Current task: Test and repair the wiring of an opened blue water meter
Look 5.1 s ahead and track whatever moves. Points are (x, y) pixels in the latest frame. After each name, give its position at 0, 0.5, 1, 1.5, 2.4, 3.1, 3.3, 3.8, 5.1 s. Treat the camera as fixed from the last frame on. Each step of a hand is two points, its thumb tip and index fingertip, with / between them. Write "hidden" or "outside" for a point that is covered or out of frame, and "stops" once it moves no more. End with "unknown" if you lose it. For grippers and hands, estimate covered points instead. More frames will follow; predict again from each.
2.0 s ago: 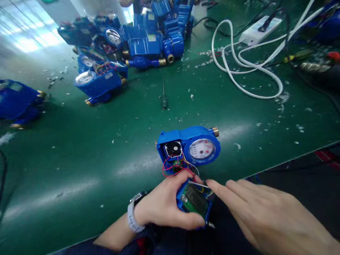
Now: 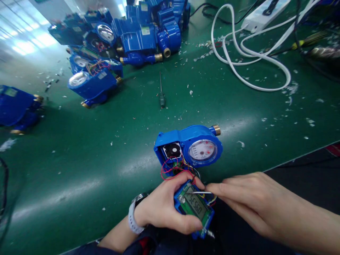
blue cover with green LCD circuit board: (194, 207) (198, 204) (199, 206) (198, 209) (200, 208) (200, 207) (200, 206) (200, 203) (168, 190)
long black-handled screwdriver: (209, 193) (204, 190) (203, 195) (204, 201) (206, 189) (207, 205) (213, 210) (222, 193) (253, 122)
left hand: (203, 233)/(202, 193) (214, 229)/(205, 187) (219, 231)/(207, 189) (217, 240)/(206, 188) (215, 235)/(208, 187) (214, 237)/(204, 170) (214, 236)/(203, 169) (210, 230)/(200, 168) (165, 200)/(162, 154)
right hand: (225, 190)/(207, 194) (196, 190)/(194, 184) (204, 190)/(197, 192) (206, 193)/(206, 203) (200, 190)/(197, 198) (207, 196)/(189, 184) (209, 197)/(195, 189) (215, 191)/(217, 201) (202, 150)/(195, 123)

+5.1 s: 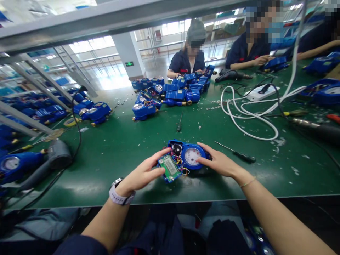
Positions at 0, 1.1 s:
blue water meter body with round dial: (187, 156) (195, 162)
blue cover with green LCD circuit board: (169, 167) (188, 147)
left hand: (167, 169)/(171, 149) (187, 139)/(192, 141)
right hand: (195, 159)/(196, 144) (210, 161)/(204, 156)

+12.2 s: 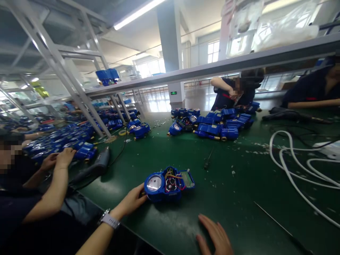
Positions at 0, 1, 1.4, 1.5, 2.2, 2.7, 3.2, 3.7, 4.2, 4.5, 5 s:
blue water meter body with round dial: (163, 186) (162, 184) (162, 185) (162, 185) (161, 184) (152, 189) (152, 199) (161, 198) (157, 200) stops
blue cover with green LCD circuit board: (187, 179) (187, 179) (188, 181) (188, 183) (181, 184) (173, 200) (144, 207) (140, 190) (138, 190) (139, 192) (140, 196)
left hand: (150, 195)/(154, 185) (151, 196)/(153, 187) (151, 197)/(153, 186) (151, 197)/(153, 186) (153, 200)/(151, 183) (153, 202)/(147, 179) (152, 211)/(153, 186) (135, 187)/(150, 176) (135, 187)/(153, 186) (135, 189)/(153, 186) (136, 193)/(153, 187)
right hand: (200, 235)/(197, 218) (200, 208)/(207, 189) (185, 192)/(189, 170) (185, 193)/(188, 173) (182, 192)/(187, 174) (178, 213)/(178, 188) (140, 230)/(144, 195) (174, 218)/(172, 196) (179, 219)/(175, 198) (180, 224)/(176, 202) (180, 230)/(177, 209)

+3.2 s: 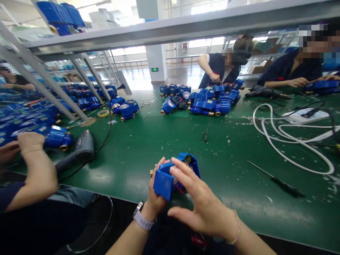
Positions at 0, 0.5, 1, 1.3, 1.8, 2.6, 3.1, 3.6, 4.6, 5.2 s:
blue cover with green LCD circuit board: (164, 181) (155, 166) (155, 166) (156, 168) (157, 171) (200, 202) (204, 198) (201, 200) (197, 193) (195, 194)
left hand: (171, 183)/(164, 161) (149, 164)/(158, 152) (149, 164)/(165, 161) (149, 166)/(165, 161) (151, 170)/(165, 163) (190, 203)/(197, 192) (188, 202)/(169, 206) (186, 200)/(178, 178) (193, 202)/(185, 204) (187, 193)/(187, 197)
right hand: (172, 201)/(173, 167) (189, 185)/(187, 166) (193, 185)/(189, 168) (194, 189)/(190, 172) (196, 193)/(192, 177) (206, 210)/(201, 190) (216, 197)/(208, 188) (210, 199)/(205, 188) (207, 196)/(202, 190) (203, 201)/(200, 193)

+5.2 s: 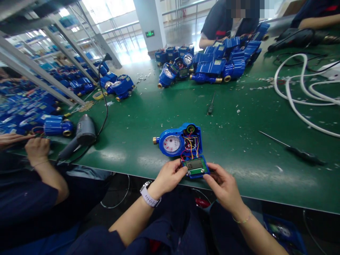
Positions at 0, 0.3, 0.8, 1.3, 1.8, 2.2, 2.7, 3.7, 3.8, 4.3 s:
blue cover with green LCD circuit board: (195, 167) (195, 167) (200, 166) (200, 166) (200, 166) (200, 166) (201, 165) (203, 164) (204, 164) (209, 160)
left hand: (188, 167)/(188, 171) (185, 164)/(183, 174) (188, 163)/(188, 169) (186, 163)/(187, 163) (186, 163)/(183, 166) (185, 163)/(183, 165) (186, 164)/(184, 167) (189, 168)/(193, 162) (192, 167)/(194, 162) (196, 162)/(198, 161)
right hand: (203, 174)/(201, 166) (203, 175)/(201, 167) (209, 171)/(205, 164) (211, 168)/(206, 162) (212, 167)/(206, 161) (211, 168)/(206, 161) (209, 169)/(206, 161) (213, 160)/(206, 159) (214, 158)/(206, 157) (220, 155)/(211, 151)

